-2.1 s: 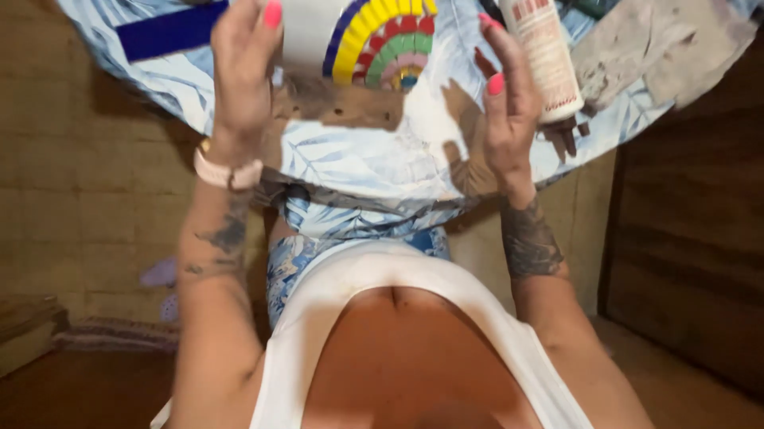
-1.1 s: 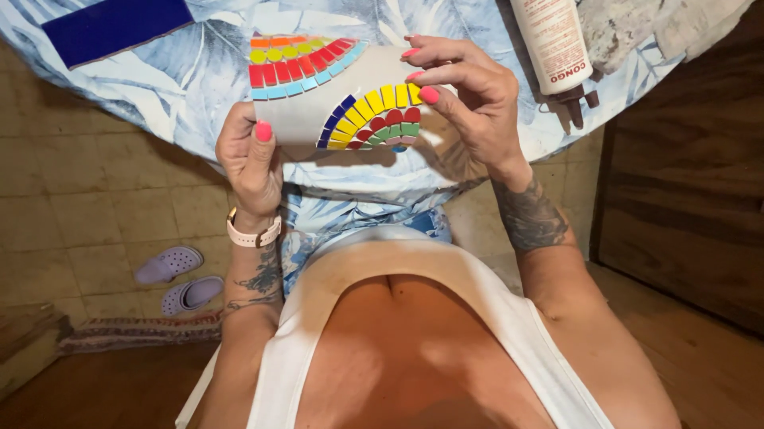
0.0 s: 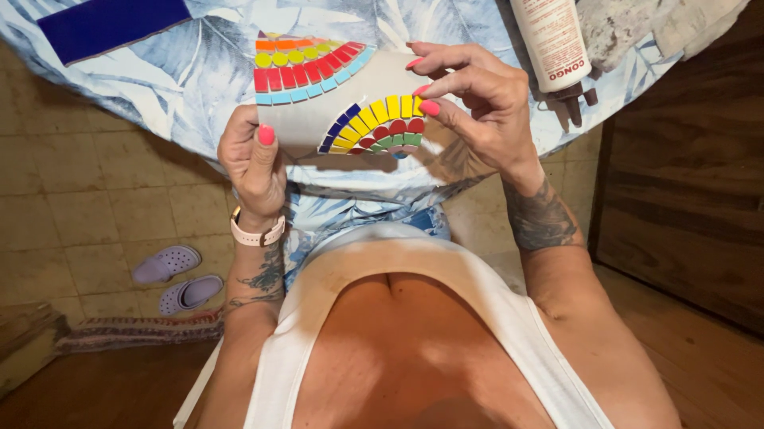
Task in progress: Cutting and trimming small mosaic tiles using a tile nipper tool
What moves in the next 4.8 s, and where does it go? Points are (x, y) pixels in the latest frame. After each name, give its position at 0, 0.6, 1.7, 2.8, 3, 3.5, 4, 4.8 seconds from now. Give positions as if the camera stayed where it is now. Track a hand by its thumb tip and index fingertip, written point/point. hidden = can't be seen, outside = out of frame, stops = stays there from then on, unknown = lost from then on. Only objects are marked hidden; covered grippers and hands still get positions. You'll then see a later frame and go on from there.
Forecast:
pot with colorful mosaic tiles: (338, 98) (341, 98) (334, 101) (352, 106) stops
left hand: (266, 129)/(278, 117) (268, 131)/(281, 121) (262, 133)/(273, 125) (285, 130)/(301, 114) stops
right hand: (423, 102)/(424, 94) (424, 104)/(423, 97) (479, 80)/(465, 57) (399, 125)/(403, 103) stops

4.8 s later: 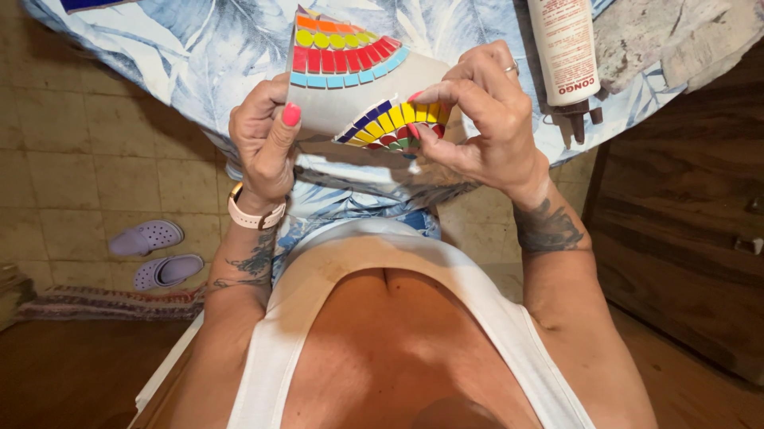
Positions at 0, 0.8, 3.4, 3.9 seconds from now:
dark blue glass strip: (90, 4) (90, 4) outside (268, 39)
left hand: (293, 107)/(308, 96) (284, 107)/(297, 99) (145, 6)/outside (290, 66)/(235, 31)
right hand: (411, 116)/(418, 95) (500, 101)/(497, 85) (388, 137)/(381, 132) (345, 148)/(356, 102)

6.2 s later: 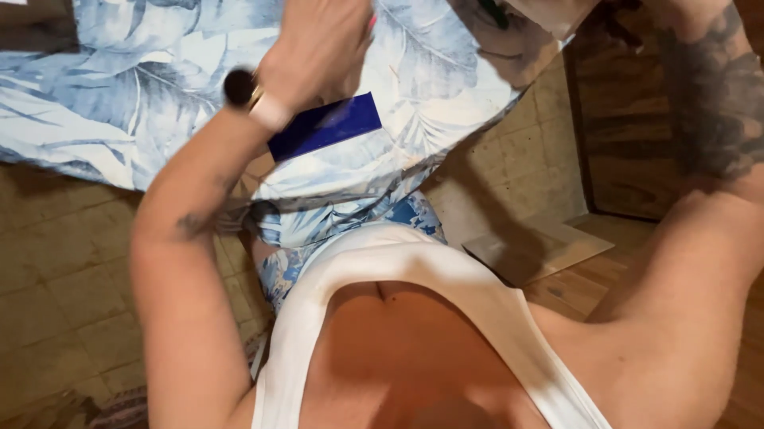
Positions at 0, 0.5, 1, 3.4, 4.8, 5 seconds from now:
clear-handled glass cutter: hidden hidden hidden (461, 23) (424, 114) (413, 115)

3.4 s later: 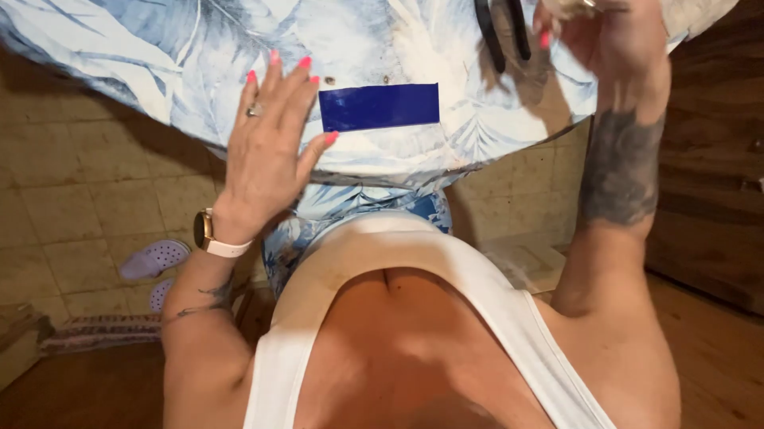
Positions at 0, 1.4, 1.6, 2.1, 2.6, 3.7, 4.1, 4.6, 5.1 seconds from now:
clear-handled glass cutter: (575, 7) (493, 96) (482, 94) (479, 101) (478, 101) (473, 104) (472, 103) stops
left hand: (338, 134)/(318, 74) (365, 155)/(316, 89) (377, 152)/(320, 91) (364, 155)/(318, 93) (363, 165)/(319, 92) (371, 199)/(316, 87) stops
right hand: outside (500, 105)/(492, 92) (484, 103)/(474, 85) (479, 107)/(480, 97) (477, 110)/(482, 94) (481, 114)/(496, 99) (477, 115)/(492, 100) stops

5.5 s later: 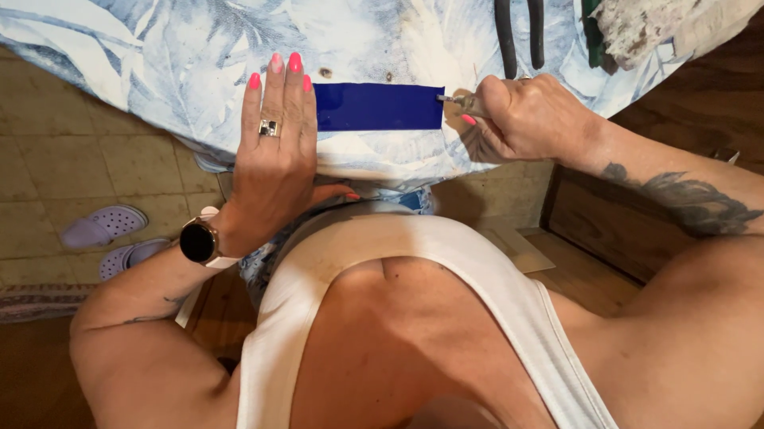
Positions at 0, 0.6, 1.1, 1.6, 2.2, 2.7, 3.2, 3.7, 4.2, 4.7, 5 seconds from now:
clear-handled glass cutter: (470, 102) (468, 103) (462, 102) (458, 103) (442, 102) (440, 101) (433, 101) (425, 101) (411, 102) (405, 101) (399, 101)
left hand: (358, 201)/(308, 78) (358, 196)/(308, 76) (358, 196)/(308, 76) (356, 192)/(309, 78) (372, 189)/(305, 81) (372, 198)/(303, 78) (354, 197)/(303, 78) stops
right hand: (476, 114)/(495, 99) (477, 114)/(493, 101) (470, 114)/(484, 99) (464, 116)/(480, 100) (449, 116)/(466, 99) (446, 114)/(464, 96) (439, 115)/(454, 96) (430, 115)/(446, 95) (414, 117)/(433, 95) (411, 115)/(426, 93) (401, 115)/(419, 95)

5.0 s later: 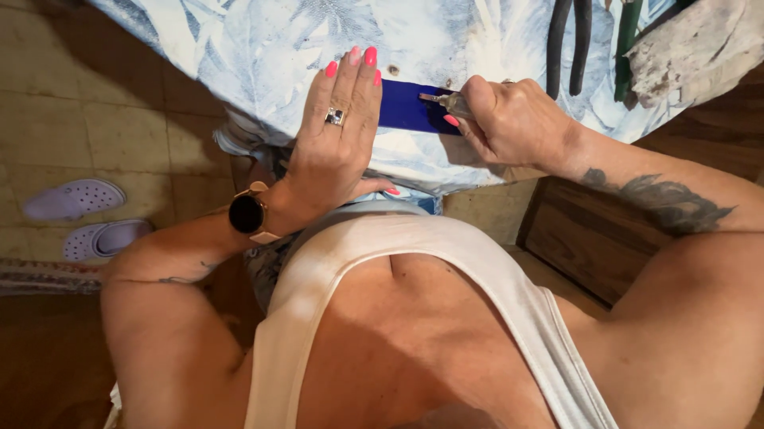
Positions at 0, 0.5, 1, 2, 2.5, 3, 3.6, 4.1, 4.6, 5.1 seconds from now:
dark blue glass strip: (421, 108) (421, 108) (421, 108) (421, 108) (421, 108) (421, 108) (421, 108) (420, 100) (449, 116) (473, 91)
clear-handled glass cutter: (455, 104) (448, 100) (446, 101) (422, 95) (599, 108) (487, 131) (553, 142) hidden hidden hidden
black-handled pliers: (571, 39) (571, 39) (571, 39) (571, 39) (571, 39) (571, 39) (571, 39) (571, 39) (571, 39) (587, 8)
left hand: (398, 193)/(376, 70) (392, 192)/(377, 71) (394, 191)/(379, 74) (395, 190)/(380, 75) (410, 185)/(388, 81) (403, 137)/(400, 88) (410, 135)/(407, 88) (406, 136)/(412, 82) (482, 177)/(492, 111) (559, 98)/(543, 92)
right hand: (456, 117)/(475, 101) (446, 117)/(467, 97) (447, 115)/(466, 96) (421, 112)/(445, 94) (597, 108)/(594, 82) (497, 135)/(513, 123) (560, 141)/(578, 137) unknown

